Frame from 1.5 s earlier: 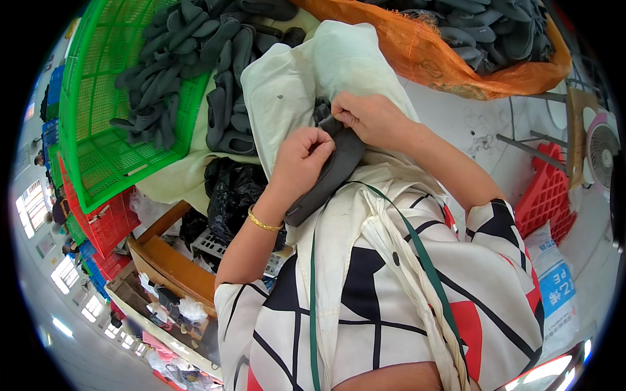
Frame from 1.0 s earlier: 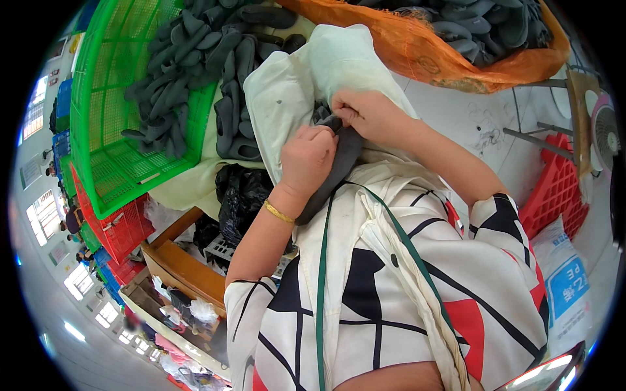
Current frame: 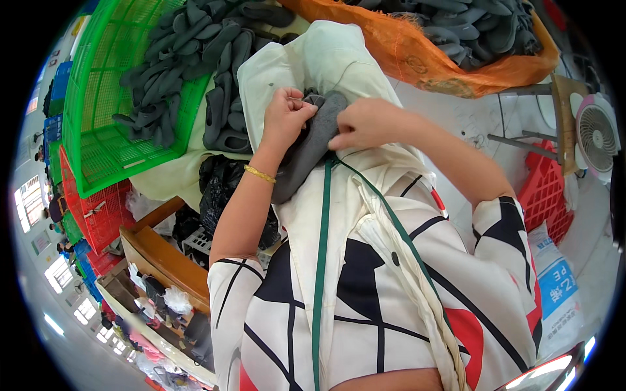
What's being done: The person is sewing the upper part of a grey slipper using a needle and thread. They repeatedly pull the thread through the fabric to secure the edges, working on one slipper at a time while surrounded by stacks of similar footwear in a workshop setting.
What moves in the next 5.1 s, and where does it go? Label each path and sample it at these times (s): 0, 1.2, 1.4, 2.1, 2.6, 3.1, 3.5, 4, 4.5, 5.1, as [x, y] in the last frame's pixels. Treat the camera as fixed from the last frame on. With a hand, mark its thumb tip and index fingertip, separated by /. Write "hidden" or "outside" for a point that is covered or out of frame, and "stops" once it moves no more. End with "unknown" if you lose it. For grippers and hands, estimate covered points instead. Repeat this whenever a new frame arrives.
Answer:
grey slipper: [309, 149] [314, 150] [314, 149] [311, 151] [319, 144] [285, 116] [273, 127] [292, 126] [256, 117] hidden
thread snips on green ribbon: hidden [336, 110] [333, 109] [338, 129] [342, 140] stops
left hand: [314, 109]/[301, 98] [315, 107]/[304, 103] [315, 108]/[305, 103] [313, 109]/[301, 103] [314, 136]/[306, 131] [299, 142]/[301, 124] [298, 139]/[294, 125] [281, 132]/[285, 121] [271, 131]/[272, 119] [270, 112]/[272, 117]
right hand: [332, 141]/[353, 129] [334, 115]/[346, 108] [333, 113]/[344, 108] [333, 134]/[345, 120] [368, 60]/[367, 64] [320, 90]/[327, 84] [303, 108]/[315, 98] [300, 106]/[316, 100] [289, 128]/[300, 119] outside

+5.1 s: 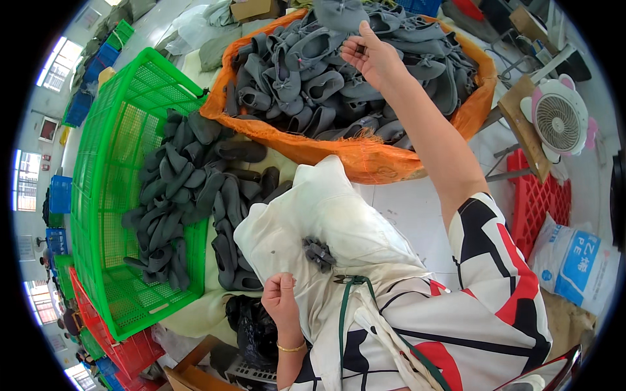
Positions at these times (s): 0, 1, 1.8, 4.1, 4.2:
grey fabric bow: [321, 258] [313, 260] [321, 296] [343, 317] [343, 317]
left hand: [286, 277]/[288, 279] [300, 255]/[299, 259] [332, 295]/[331, 291] [337, 318]/[331, 311] [338, 318]/[333, 311]
right hand: [358, 31]/[344, 43] [329, 260]/[329, 249] [319, 278]/[322, 281] [344, 305]/[340, 305] [344, 306]/[341, 306]

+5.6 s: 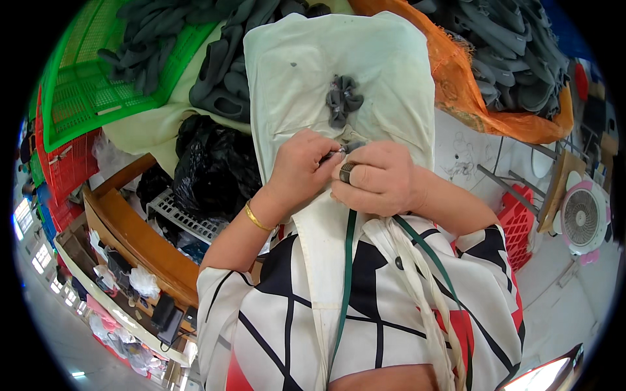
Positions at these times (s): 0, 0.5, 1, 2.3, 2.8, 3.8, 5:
grey slipper: hidden hidden hidden [281, 142] [279, 133] [294, 120] [293, 121]
grey fabric bow: [343, 150] [339, 142] [350, 113] [354, 110] [286, 142] [305, 137] [308, 140]
sewing needle with thread: hidden hidden hidden hidden [304, 139] [320, 129] [318, 130]
left hand: [338, 159]/[336, 152] [335, 150]/[333, 144] [248, 97]/[252, 97] [290, 181]/[286, 166] [296, 137]/[292, 123] [301, 124]/[298, 119] [301, 124]/[300, 121]
right hand: [349, 183]/[341, 180] [394, 91]/[389, 91] [359, 100]/[359, 109] [372, 108]/[360, 107] [312, 151]/[311, 142] [333, 138]/[330, 134] [330, 137]/[326, 129]

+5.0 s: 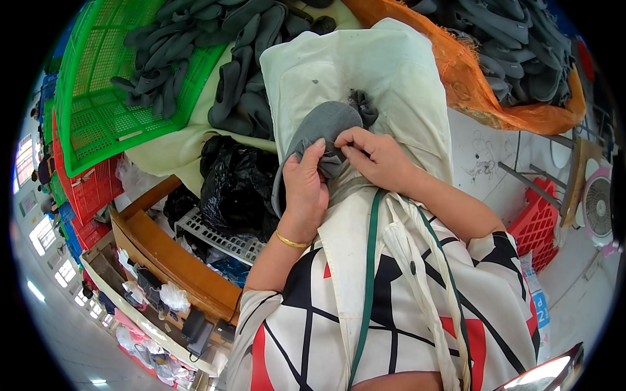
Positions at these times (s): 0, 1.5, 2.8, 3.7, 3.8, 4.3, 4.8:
grey slipper: [310, 139] [362, 100] [351, 107] stops
grey fabric bow: [326, 156] [369, 127] [353, 139] [366, 141] [368, 142] stops
sewing needle with thread: [335, 146] [401, 118] [363, 143] [372, 148] [371, 149] hidden hidden
left hand: [318, 142]/[317, 138] [367, 132]/[370, 119] [346, 139]/[354, 139] [357, 144]/[360, 140] [360, 146]/[362, 140] stops
right hand: [347, 152]/[342, 144] [406, 112]/[403, 120] [378, 151]/[371, 145] [378, 154]/[373, 152] [378, 154]/[374, 153] [374, 150]/[376, 152] [378, 152]/[370, 149]

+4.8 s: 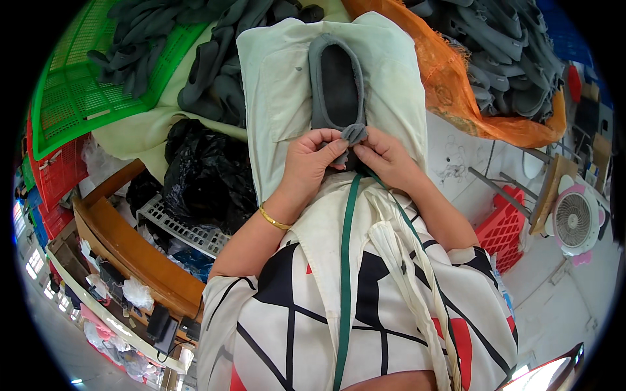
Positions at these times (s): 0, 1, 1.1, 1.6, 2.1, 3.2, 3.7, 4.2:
grey slipper: [337, 96] [339, 94] [339, 96] [337, 92] [335, 108] stops
grey fabric bow: [352, 137] [355, 136] [354, 137] [349, 138] [324, 151] [343, 165] stops
sewing needle with thread: hidden hidden hidden hidden hidden [356, 132] [342, 152] [341, 153]
left hand: [343, 141]/[346, 136] [344, 143]/[346, 138] [345, 145]/[347, 140] [344, 144]/[346, 143] [338, 155]/[338, 149] [333, 170]/[337, 162] stops
right hand: [357, 149]/[348, 144] [351, 142]/[350, 131] [351, 141]/[351, 129] [355, 126]/[355, 118] [351, 146]/[353, 145] [369, 131]/[373, 132] [357, 157]/[351, 152] [357, 157]/[349, 152]

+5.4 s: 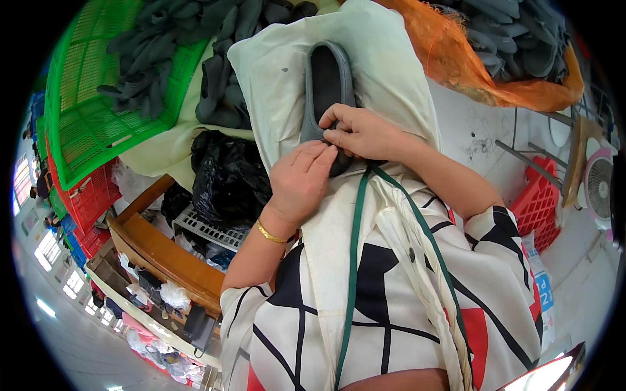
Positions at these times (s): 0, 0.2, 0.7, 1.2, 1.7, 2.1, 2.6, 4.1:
grey slipper: [327, 98] [324, 96] [327, 79] [326, 104] stops
grey fabric bow: [341, 155] [338, 154] [342, 157] [340, 155] [333, 150] [334, 149] [333, 149] [329, 150]
sewing needle with thread: hidden hidden hidden [331, 87] [337, 144] [340, 144] [339, 149] [332, 147]
right hand: [329, 138]/[328, 127] [328, 129]/[327, 119] [312, 110]/[315, 112] [335, 95]/[335, 100] [347, 141]/[349, 141] [350, 148]/[353, 146] [351, 154]/[353, 150] [339, 146]/[344, 143]

